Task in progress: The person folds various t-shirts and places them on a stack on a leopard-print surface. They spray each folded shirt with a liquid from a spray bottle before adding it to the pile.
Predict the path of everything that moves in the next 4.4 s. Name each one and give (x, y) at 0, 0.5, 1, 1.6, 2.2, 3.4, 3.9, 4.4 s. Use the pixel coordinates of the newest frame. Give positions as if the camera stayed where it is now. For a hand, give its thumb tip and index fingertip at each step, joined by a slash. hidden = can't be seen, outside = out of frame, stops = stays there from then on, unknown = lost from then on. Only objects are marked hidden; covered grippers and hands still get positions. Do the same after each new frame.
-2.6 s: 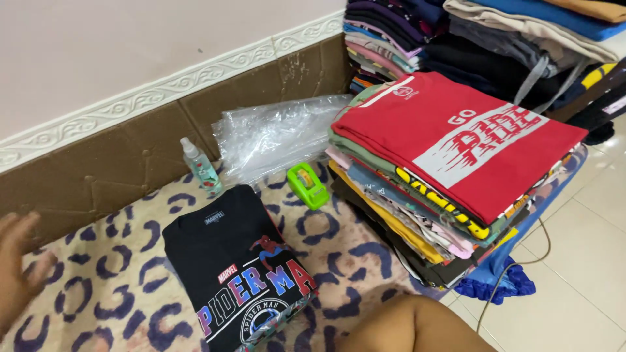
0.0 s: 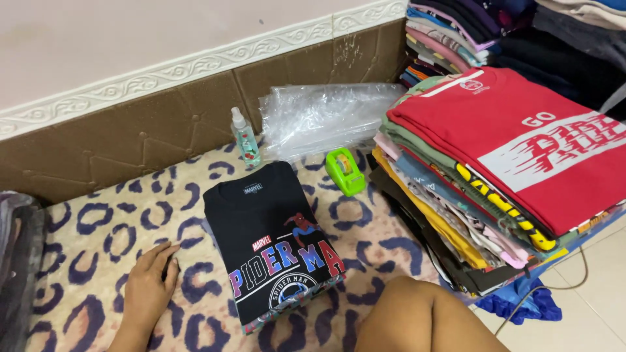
red GO RIDE t-shirt: (514, 137) (514, 137) (514, 137) (514, 137) (518, 135) (527, 142) (538, 130) (391, 164)
left hand: (175, 262)/(176, 248) (175, 261)/(177, 246) (177, 258)/(178, 243) (411, 151)/(404, 130) (411, 112)/(392, 100) (415, 111)/(399, 103) (428, 97)/(408, 77) (292, 90)/(281, 59)

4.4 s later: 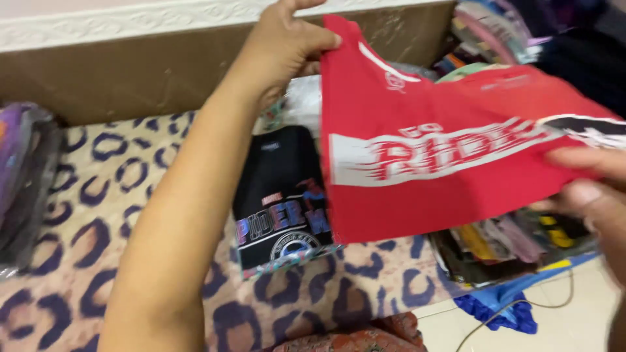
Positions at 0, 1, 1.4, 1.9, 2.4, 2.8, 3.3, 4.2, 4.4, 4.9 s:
red GO RIDE t-shirt: (421, 142) (275, 190) (277, 192) (279, 196) (280, 197) (279, 194) (277, 188) (275, 193) stops
left hand: (331, 42)/(323, 6) (243, 174)/(225, 150) (235, 202)/(217, 172) (239, 237)/(229, 199) (244, 252)/(235, 214) (255, 259)/(258, 249) (246, 235)/(259, 220) (240, 259)/(257, 249) (237, 261)/(258, 250) (253, 184)/(234, 157)
right hand: (539, 201)/(525, 165) (323, 215)/(318, 197) (337, 221)/(331, 203) (335, 238)/(331, 217) (340, 238)/(336, 218) (338, 239)/(338, 222) (339, 219)/(336, 206) (335, 220)/(338, 197) (335, 226)/(338, 204) (270, 181)/(267, 152)

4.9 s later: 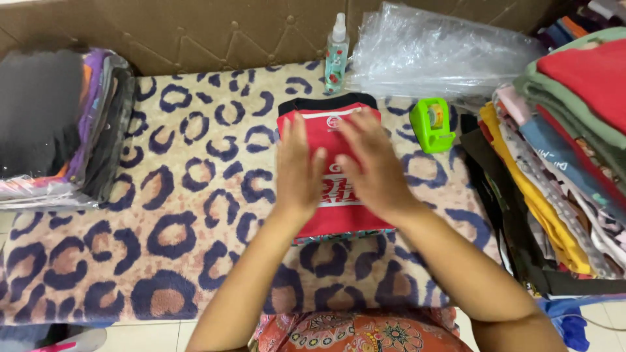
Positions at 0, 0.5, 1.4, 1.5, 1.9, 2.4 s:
small clear spray bottle: (336, 57) (336, 57) (340, 27) (354, 37) (400, 184) (391, 137)
left hand: (321, 155)/(304, 124) (337, 157)/(293, 136) (246, 133)/(241, 121) stops
right hand: (341, 154)/(341, 122) (351, 151)/(373, 115) (367, 28)/outside (382, 40)/outside (381, 183)/(381, 137) (385, 139)/(404, 89)

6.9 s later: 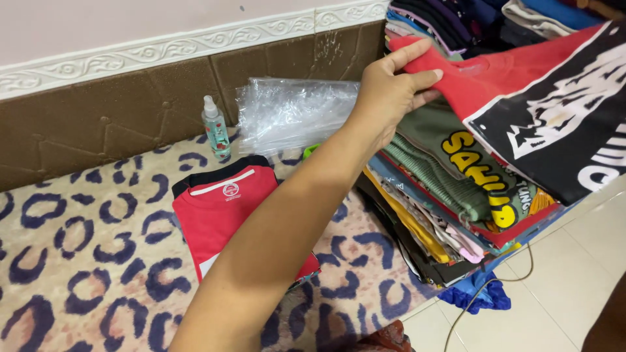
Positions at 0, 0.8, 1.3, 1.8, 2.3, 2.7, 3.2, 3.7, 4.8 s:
small clear spray bottle: (216, 129) (216, 129) (216, 129) (216, 129) (216, 129) (216, 129) (216, 129) (216, 129) (279, 197)
red and black Quiksilver t-shirt: (533, 103) (422, 96) (229, 206) (238, 226) (236, 231) (236, 234) (229, 233) stops
left hand: (434, 76)/(430, 46) (294, 53)/(296, 48) (153, 187)/(146, 153) (176, 207)/(166, 187) (193, 254)/(174, 228) (199, 284)/(191, 253) (228, 241)/(181, 210) (167, 231)/(147, 227) (122, 245)/(110, 235)

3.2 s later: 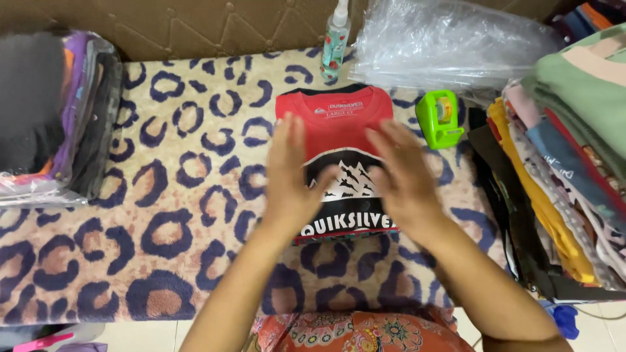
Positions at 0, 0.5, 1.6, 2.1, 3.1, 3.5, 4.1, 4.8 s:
small clear spray bottle: (335, 42) (335, 42) (410, 140) (405, 166) (323, 53) (337, 50) stops
green cartoon print t-shirt: (592, 93) (592, 93) (592, 93) (592, 93) (592, 93) (592, 93) outside outside
left hand: (337, 171)/(302, 125) (275, 142)/(255, 133) (232, 143)/(223, 131) (230, 145)/(221, 133) (224, 138)/(214, 126) (232, 142)/(234, 129) (565, 90)/(523, 73) (567, 94)/(518, 77)
right hand: (374, 168)/(366, 135) (367, 125)/(388, 92) (387, 128)/(395, 76) (389, 173)/(385, 140) (308, 38)/outside unknown

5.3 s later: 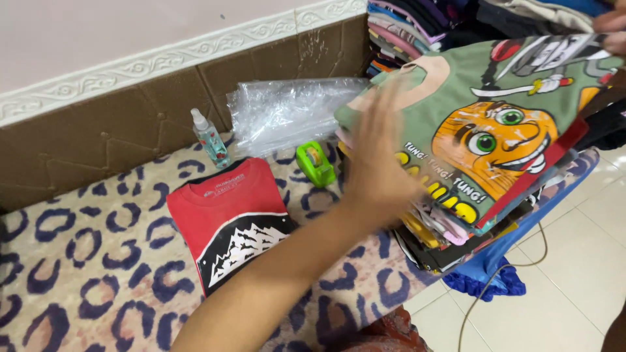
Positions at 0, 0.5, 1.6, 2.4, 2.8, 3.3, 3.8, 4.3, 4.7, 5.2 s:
green cartoon print t-shirt: (476, 120) (464, 106) (236, 129) (247, 232) (238, 224) (208, 215) (215, 204) (238, 214) stops
left hand: (445, 152)/(400, 85) (466, 155)/(469, 128) (275, 73)/(269, 102) (197, 265)/(179, 245) (199, 246)/(201, 240) (170, 240)/(194, 237) (162, 220)/(168, 209) (189, 230)/(180, 214) (188, 237)/(169, 220) (184, 240)/(150, 206)

